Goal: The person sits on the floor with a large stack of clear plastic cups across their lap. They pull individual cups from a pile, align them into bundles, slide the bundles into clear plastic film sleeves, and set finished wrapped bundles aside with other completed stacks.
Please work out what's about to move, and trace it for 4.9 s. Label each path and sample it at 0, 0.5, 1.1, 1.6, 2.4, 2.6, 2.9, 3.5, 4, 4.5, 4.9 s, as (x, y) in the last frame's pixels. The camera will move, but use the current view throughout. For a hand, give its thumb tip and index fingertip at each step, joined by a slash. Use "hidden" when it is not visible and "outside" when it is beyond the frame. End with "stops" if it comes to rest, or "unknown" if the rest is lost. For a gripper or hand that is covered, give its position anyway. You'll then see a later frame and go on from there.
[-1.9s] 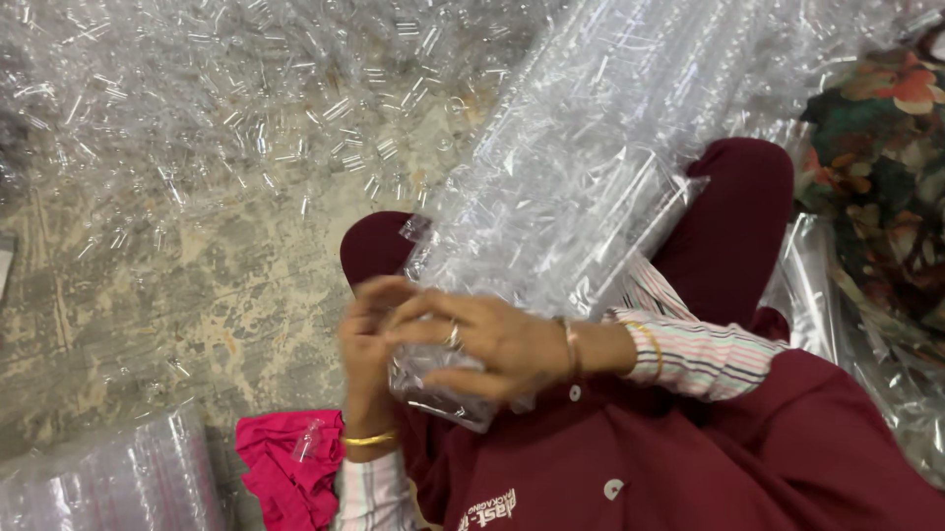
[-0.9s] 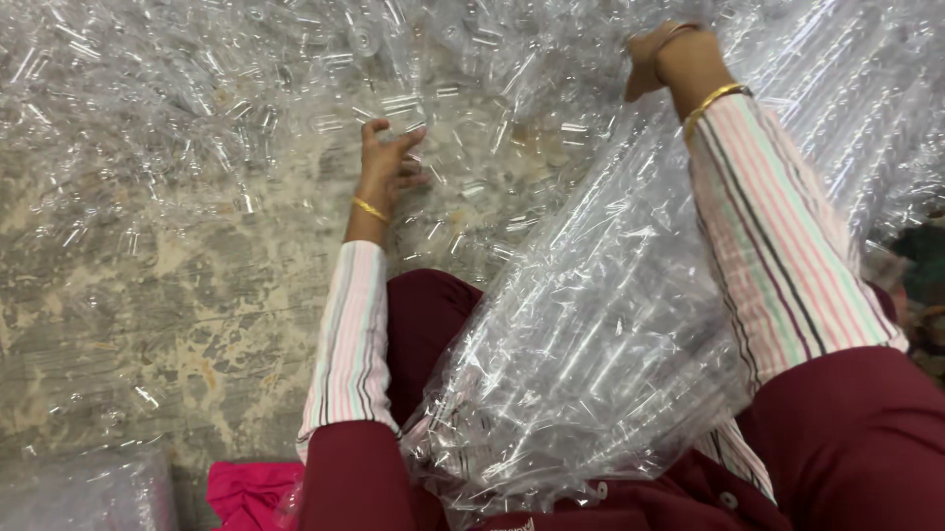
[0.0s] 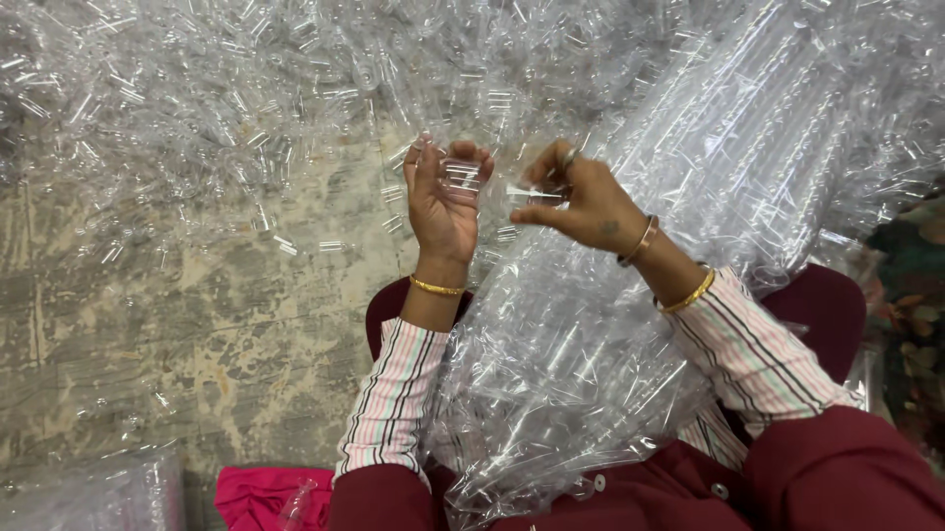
stack of clear plastic cups: (532, 192) (534, 208) (581, 182) (585, 191) (578, 199) (584, 195) (585, 201) (555, 240) (558, 227) (583, 222) (587, 221)
left hand: (422, 151)/(428, 140) (511, 174)/(506, 161) (478, 221)/(466, 187) (448, 223)/(453, 206) (471, 205)/(452, 172) (456, 252)/(452, 214) (454, 179)/(440, 144) (472, 180)/(452, 160) (493, 232)/(473, 155) (429, 106)/(388, 80) (449, 88)/(413, 42)
right hand: (516, 215)/(539, 178) (526, 228)/(540, 190) (592, 185)/(580, 166) (582, 197)/(574, 179) (591, 206)/(568, 186) (603, 206)/(572, 176) (594, 207)/(572, 187) (528, 272)/(529, 215) (553, 259)/(535, 214) (610, 227)/(558, 212) (617, 235)/(565, 216)

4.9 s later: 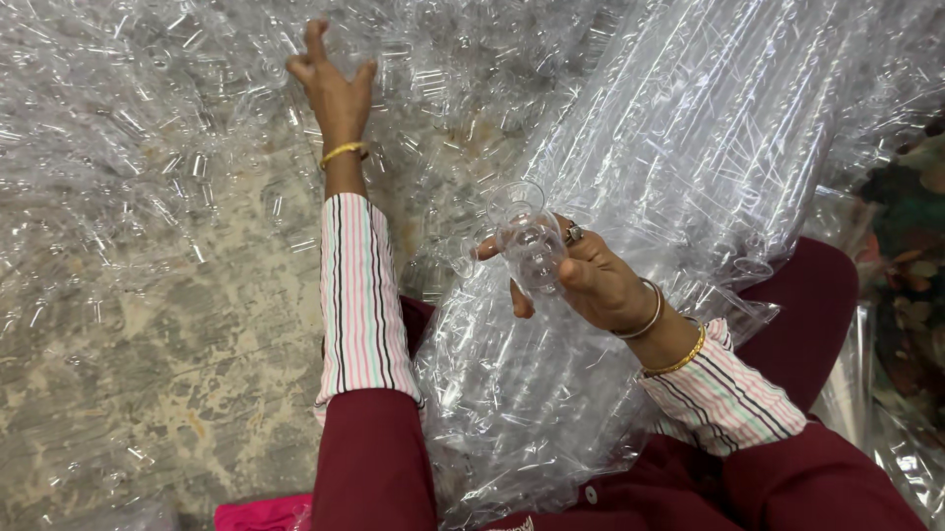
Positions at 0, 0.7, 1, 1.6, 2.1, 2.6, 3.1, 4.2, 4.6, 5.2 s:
stack of clear plastic cups: (532, 243) (555, 227) (583, 211) (580, 213) (584, 229) (599, 345) (660, 464) (696, 527) outside outside
left hand: (373, 64)/(316, 16) (363, 64)/(315, 37) (491, 183)/(428, 84) (388, 152)/(378, 110) (292, 127)/(317, 113) (506, 371)/(439, 286) (568, 502)/(542, 436) outside/(586, 475) outside/(456, 516) outside
right hand: (565, 261)/(507, 235) (600, 206)/(526, 188) (633, 174)/(554, 162) (632, 166)/(559, 167) (628, 179)/(557, 175) (647, 300)/(562, 305) (703, 411)/(627, 406) (739, 472)/(660, 478) outside/(611, 506) outside

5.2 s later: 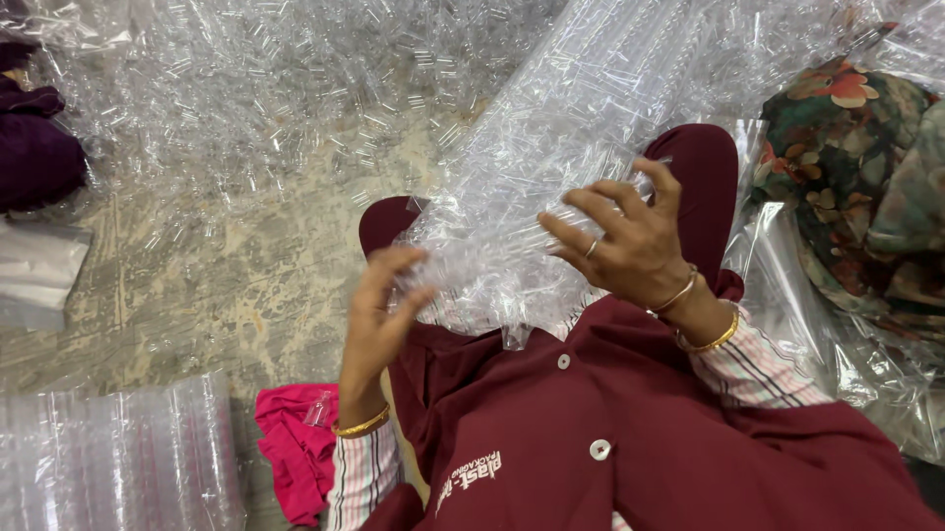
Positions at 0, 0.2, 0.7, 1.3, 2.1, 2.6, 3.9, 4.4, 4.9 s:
clear plastic sleeve of cups: (532, 239) (532, 239) (532, 241) (532, 239) (539, 243) (518, 249) (525, 265) stops
stack of clear plastic cups: (520, 236) (504, 249) (439, 274) (441, 305) (457, 326) (526, 268) hidden hidden hidden
left hand: (433, 293)/(422, 254) (459, 313)/(444, 270) (387, 340)/(365, 300) (383, 351)/(363, 311) (386, 364)/(378, 324) (469, 308)/(449, 268) (265, 247)/(276, 264) (360, 133)/(347, 139) (427, 135)/(411, 111)
right hand: (546, 251)/(541, 224) (507, 282)/(501, 280) (517, 273)/(504, 271) (529, 253)/(521, 250) (519, 238)/(523, 228) (416, 333)/(420, 321) (509, 63)/(508, 42) unknown

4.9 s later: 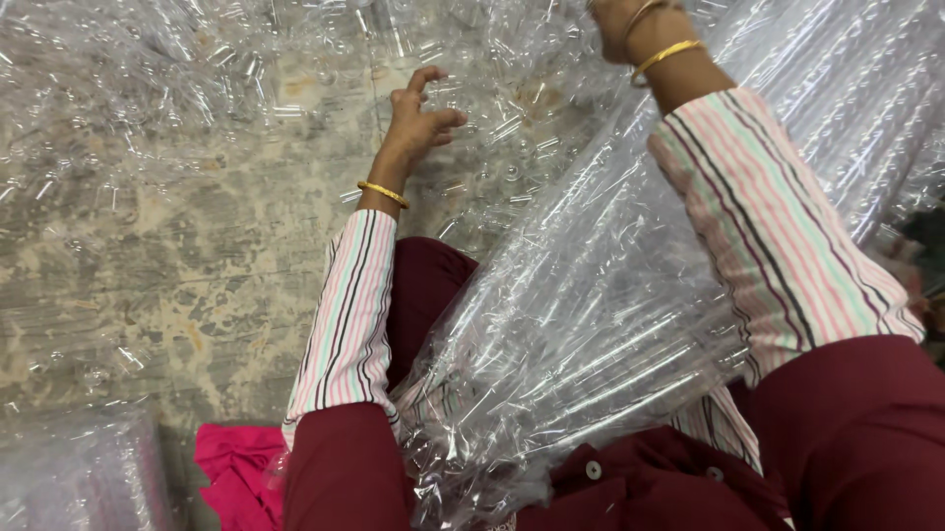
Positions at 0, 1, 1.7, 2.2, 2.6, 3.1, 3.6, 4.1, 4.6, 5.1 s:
stack of clear plastic cups: hidden (644, 237) (654, 380) (665, 273) (753, 143) (731, 146) (671, 198) (715, 170) (728, 160) (686, 179)
left hand: (460, 120)/(441, 74) (484, 222)/(530, 203) (584, 373)/(673, 381) (528, 256)/(526, 213) (483, 143)/(476, 98) (498, 142)/(493, 98) (591, 180)/(662, 128) (616, 163)/(628, 87) (615, 184)/(620, 123) (652, 206)/(665, 162)
right hand: (605, 37)/(591, 21) (636, 239)/(645, 214) (637, 417)/(613, 331) (672, 303)/(655, 241) (802, 155)/(753, 96) (766, 150)/(734, 104) (650, 238)/(640, 165) (757, 194)/(685, 143) (812, 135)/(721, 114) (753, 143)/(669, 140)

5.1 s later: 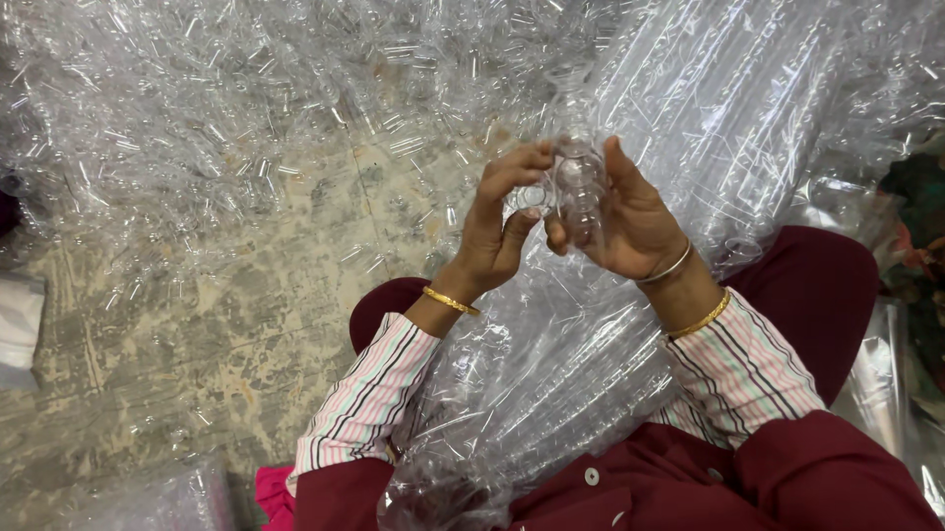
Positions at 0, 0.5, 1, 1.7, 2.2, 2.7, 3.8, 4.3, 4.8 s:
stack of clear plastic cups: (577, 180) (603, 154) (597, 155) (592, 148) (594, 146) (595, 146) (582, 156) stops
left hand: (541, 210)/(537, 171) (424, 138)/(417, 97) (415, 202)/(411, 161) (407, 198)/(416, 160) (412, 199)/(404, 155) (415, 176)/(390, 137) (499, 155)/(498, 101) (458, 137)/(434, 98) (487, 206)/(474, 172)
right hand: (625, 137)/(551, 152) (652, 109)/(579, 109) (646, 109)/(577, 109) (638, 104)/(575, 104) (639, 103)/(575, 104) (639, 103)/(576, 104) (621, 121)/(554, 125) (629, 116)/(562, 120) (627, 112)/(562, 117)

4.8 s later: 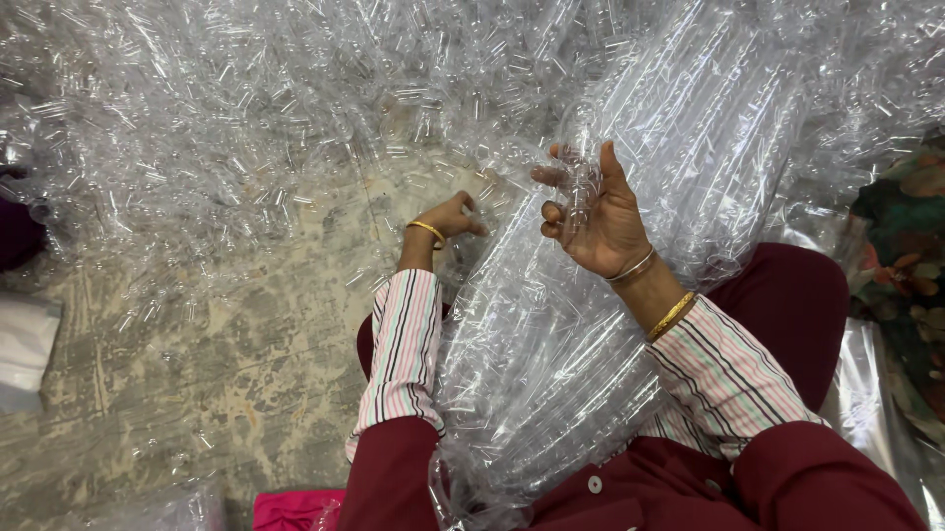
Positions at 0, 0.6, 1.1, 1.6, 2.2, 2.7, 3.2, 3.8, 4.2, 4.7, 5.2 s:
clear plastic sleeve of cups: (552, 406) (552, 406) (552, 406) (552, 406) (552, 406) (552, 406) (552, 406) (552, 406) (552, 406) (552, 406) (560, 379)
stack of clear plastic cups: (577, 180) (579, 178) (579, 179) (567, 183) (561, 184) (573, 185) (572, 184) (557, 215) (534, 289) (423, 414) (343, 404)
left hand: (488, 234)/(476, 203) (462, 250)/(459, 241) (441, 202)/(442, 193) (427, 160)/(442, 137) (418, 174)/(431, 153) (477, 195)/(478, 176) (455, 151)/(446, 127) (425, 202)/(388, 147) (318, 263)/(350, 198) (314, 468)/(274, 412) (367, 475)/(329, 439)
right hand: (614, 145)/(556, 149) (615, 145)/(558, 147) (616, 146)/(560, 148) (599, 155)/(560, 157) (586, 160)/(536, 165) (610, 150)/(550, 155) (607, 148)/(549, 152) (588, 182)/(525, 193) (564, 269)/(509, 278) (518, 409)/(509, 361) outside

